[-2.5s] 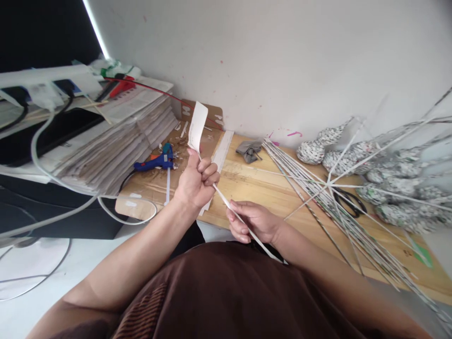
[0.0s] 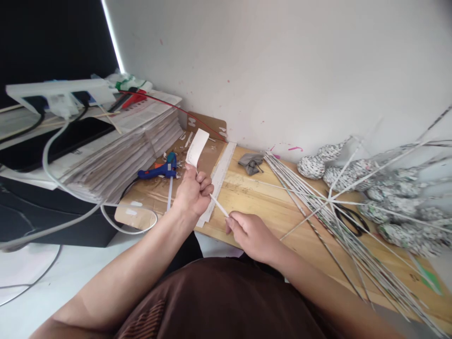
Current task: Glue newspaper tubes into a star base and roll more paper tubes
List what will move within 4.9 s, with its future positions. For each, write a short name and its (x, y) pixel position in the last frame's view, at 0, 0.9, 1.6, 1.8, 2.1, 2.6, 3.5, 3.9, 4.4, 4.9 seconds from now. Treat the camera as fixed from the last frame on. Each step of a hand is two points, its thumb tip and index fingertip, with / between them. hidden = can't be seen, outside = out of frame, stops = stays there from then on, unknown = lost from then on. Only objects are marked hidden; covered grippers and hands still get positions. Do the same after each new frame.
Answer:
white rolled paper tube: (220, 207) (223, 201) (227, 204) (227, 205) (226, 204) (223, 205) (222, 206) (229, 207) (234, 210) (233, 213)
left hand: (190, 162)/(198, 172) (174, 154)/(184, 158) (173, 155)/(184, 160) (172, 156)/(183, 160) (173, 155)/(184, 161) (171, 155)/(183, 163) (183, 158)/(191, 166) (179, 158)/(186, 163) (181, 156)/(186, 163) (176, 157)/(186, 163)
right hand: (228, 218)/(232, 233) (245, 219)/(243, 229) (250, 221)/(250, 233) (247, 221)/(255, 234) (247, 223)/(252, 230) (246, 222)/(247, 233) (228, 212)/(229, 227) (254, 220)/(254, 237) (266, 226)/(261, 241) (259, 232)/(260, 244)

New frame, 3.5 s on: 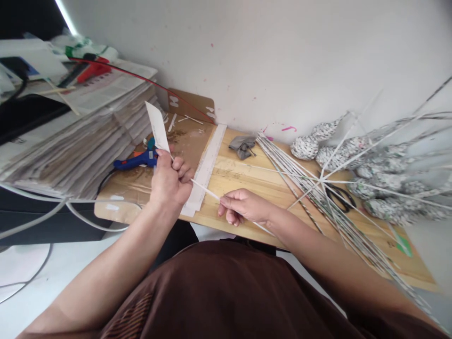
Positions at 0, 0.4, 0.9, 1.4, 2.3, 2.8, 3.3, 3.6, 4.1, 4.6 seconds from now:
white rolled paper tube: (211, 194) (219, 195) (224, 197) (224, 200) (223, 200) (213, 192) (217, 185) (219, 188) (215, 188) (239, 214)
left hand: (161, 142)/(173, 151) (157, 143)/(166, 149) (159, 140)/(166, 148) (154, 142)/(166, 149) (158, 145)/(169, 150) (168, 150)/(176, 152) (186, 161)/(190, 163) (192, 165)/(192, 170) (192, 171)/(196, 173) (192, 173)/(196, 175)
right hand: (218, 199)/(220, 214) (246, 206)/(247, 222) (258, 211)/(254, 225) (251, 217)/(252, 229) (246, 214)/(253, 224) (229, 204)/(236, 214) (230, 194)/(237, 207) (224, 196)/(232, 203) (217, 191)/(224, 205) (216, 189)/(219, 206)

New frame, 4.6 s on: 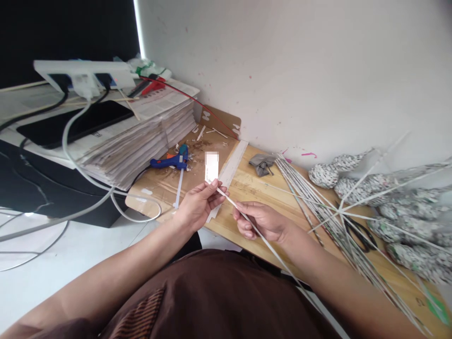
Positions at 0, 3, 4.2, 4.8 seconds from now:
white rolled paper tube: (256, 229) (235, 215) (243, 232) (226, 207)
left hand: (217, 182)/(220, 184) (209, 182)/(210, 185) (212, 186)/(211, 190) (208, 183)/(209, 185)

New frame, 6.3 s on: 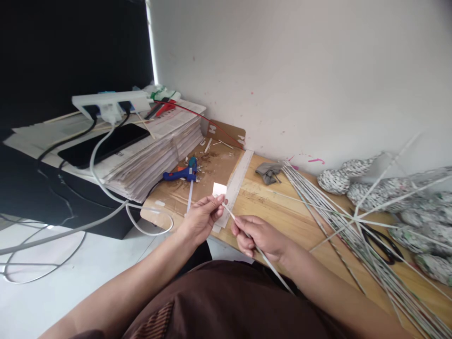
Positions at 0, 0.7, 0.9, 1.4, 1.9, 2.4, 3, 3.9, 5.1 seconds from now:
white rolled paper tube: (256, 247) (250, 240) (251, 238) (236, 218) (257, 249) (255, 245) (257, 253) (240, 221) (252, 238)

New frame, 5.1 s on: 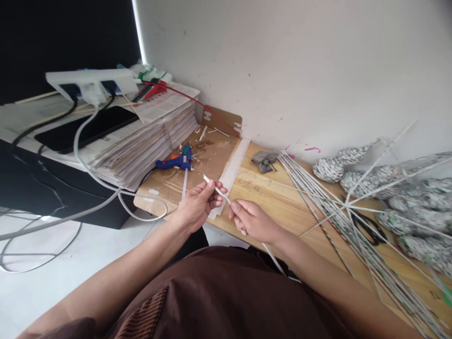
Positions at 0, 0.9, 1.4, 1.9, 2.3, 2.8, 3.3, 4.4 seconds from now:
left hand: (217, 181)/(220, 186) (216, 182)/(219, 189) (218, 184)/(222, 190) (217, 182)/(222, 190) (220, 187)/(224, 192) (218, 187)/(222, 194) (222, 191)/(223, 190) (222, 190)/(224, 188)
right hand: (232, 202)/(234, 216) (226, 203)/(228, 214) (228, 198)/(228, 212) (228, 201)/(226, 216) (227, 198)/(228, 215) (223, 207)/(225, 216) (226, 202)/(224, 216) (228, 203)/(228, 216)

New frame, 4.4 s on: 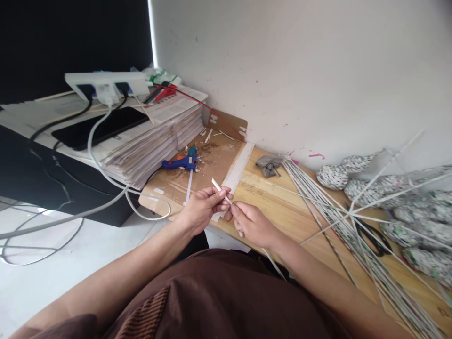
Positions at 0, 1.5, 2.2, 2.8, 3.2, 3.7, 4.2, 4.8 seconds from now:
white rolled paper tube: (251, 232) (242, 232) (217, 233) (196, 231) (201, 239) (203, 214) (207, 213) (203, 213)
blue hot glue gun: (185, 162) (185, 162) (185, 162) (187, 139) (212, 137) (235, 147) (236, 157) (224, 165)
left hand: (227, 192)/(229, 191) (226, 195)/(227, 197) (199, 196)/(200, 198) (181, 205)/(184, 206) (190, 214)/(190, 216) (186, 182)/(186, 182) (186, 177)/(186, 176) (183, 175)/(183, 173)
right hand: (232, 205)/(231, 218) (216, 190)/(220, 190) (192, 169)/(190, 171) (185, 152)/(179, 144) (210, 135)/(208, 140) (227, 164)/(243, 158) (225, 170)/(230, 170) (219, 170)/(217, 179)

